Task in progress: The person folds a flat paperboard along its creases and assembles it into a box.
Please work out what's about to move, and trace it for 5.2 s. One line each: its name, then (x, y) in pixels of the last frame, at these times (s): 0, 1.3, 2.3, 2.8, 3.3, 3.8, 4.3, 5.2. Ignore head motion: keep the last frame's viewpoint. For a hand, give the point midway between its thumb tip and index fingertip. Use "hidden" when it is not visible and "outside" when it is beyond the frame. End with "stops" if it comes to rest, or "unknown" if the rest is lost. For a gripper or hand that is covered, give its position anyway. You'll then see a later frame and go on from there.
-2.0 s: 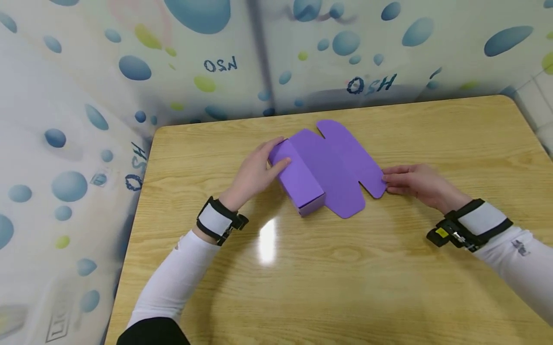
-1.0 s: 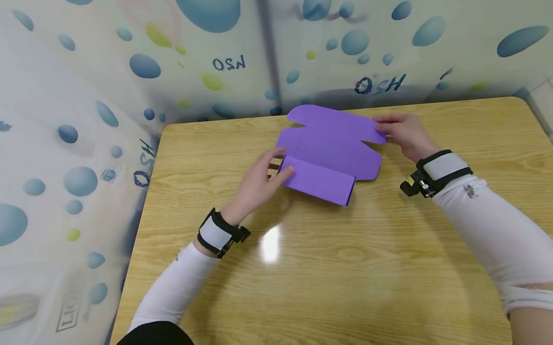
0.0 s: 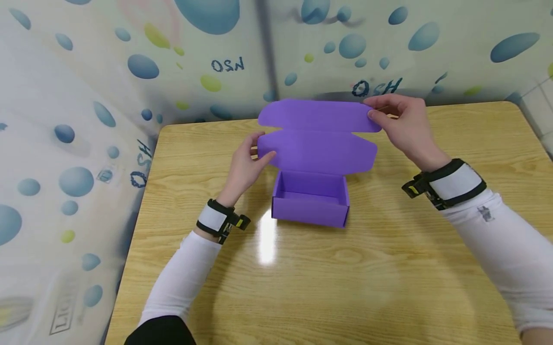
left hand: (276, 142) (275, 156) (278, 158) (275, 157) (282, 158) (279, 153) (282, 154) (288, 157)
right hand: (374, 107) (372, 151) (368, 155) (362, 156) (364, 155) (369, 152) (370, 152) (359, 162)

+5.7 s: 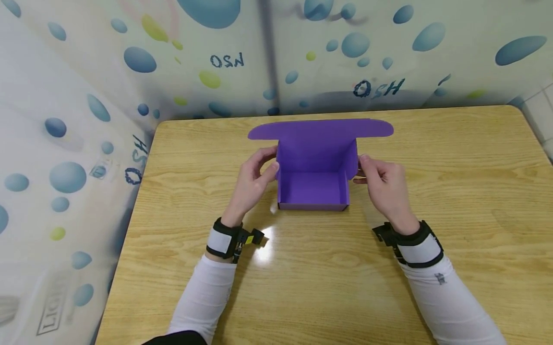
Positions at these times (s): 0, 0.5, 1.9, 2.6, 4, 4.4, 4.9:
purple paperboard box: (314, 167) (312, 168) (316, 176) (316, 180) (317, 188) stops
left hand: (286, 156) (285, 156) (285, 166) (288, 169) (286, 193) (282, 180) (298, 193)
right hand: (360, 163) (360, 162) (361, 162) (360, 165) (363, 187) (376, 168) (352, 184)

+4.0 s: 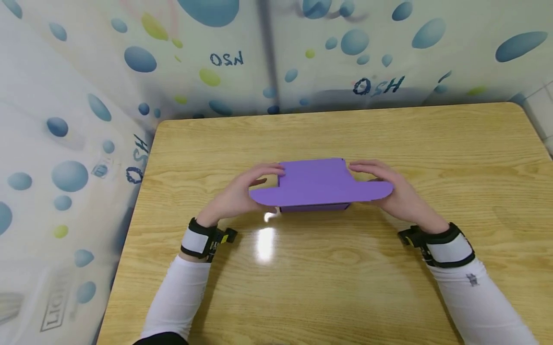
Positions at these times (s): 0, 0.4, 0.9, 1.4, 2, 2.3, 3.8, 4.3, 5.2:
purple paperboard box: (316, 186) (315, 186) (314, 186) (315, 190) (315, 195) (315, 196) (315, 198) (315, 197) (318, 192)
left hand: (286, 191) (281, 178) (297, 191) (298, 196) (300, 206) (299, 209) (278, 183) (289, 189) (290, 184)
right hand: (363, 184) (375, 165) (351, 182) (349, 191) (348, 201) (346, 205) (373, 184) (353, 187) (356, 184)

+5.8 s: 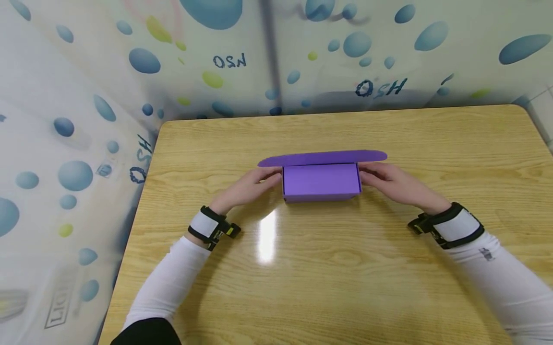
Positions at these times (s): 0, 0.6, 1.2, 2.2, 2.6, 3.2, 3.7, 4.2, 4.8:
left hand: (289, 173) (270, 156) (281, 153) (281, 163) (284, 166) (288, 166) (286, 160) stops
right hand: (362, 170) (378, 161) (372, 155) (374, 158) (373, 162) (373, 160) (370, 162) (366, 163) (361, 162)

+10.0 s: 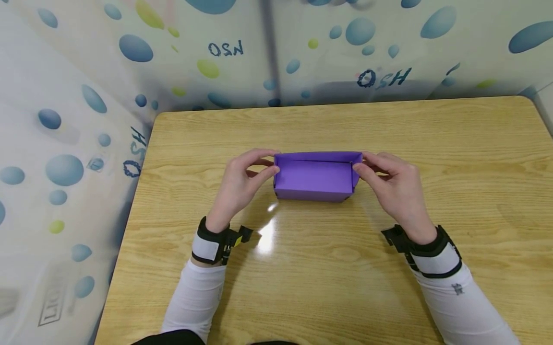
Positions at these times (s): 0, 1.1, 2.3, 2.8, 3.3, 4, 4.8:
left hand: (285, 160) (286, 175) (295, 184) (294, 186) (292, 187) (296, 178) (300, 179)
right hand: (365, 161) (360, 174) (345, 187) (346, 191) (349, 193) (349, 178) (349, 184)

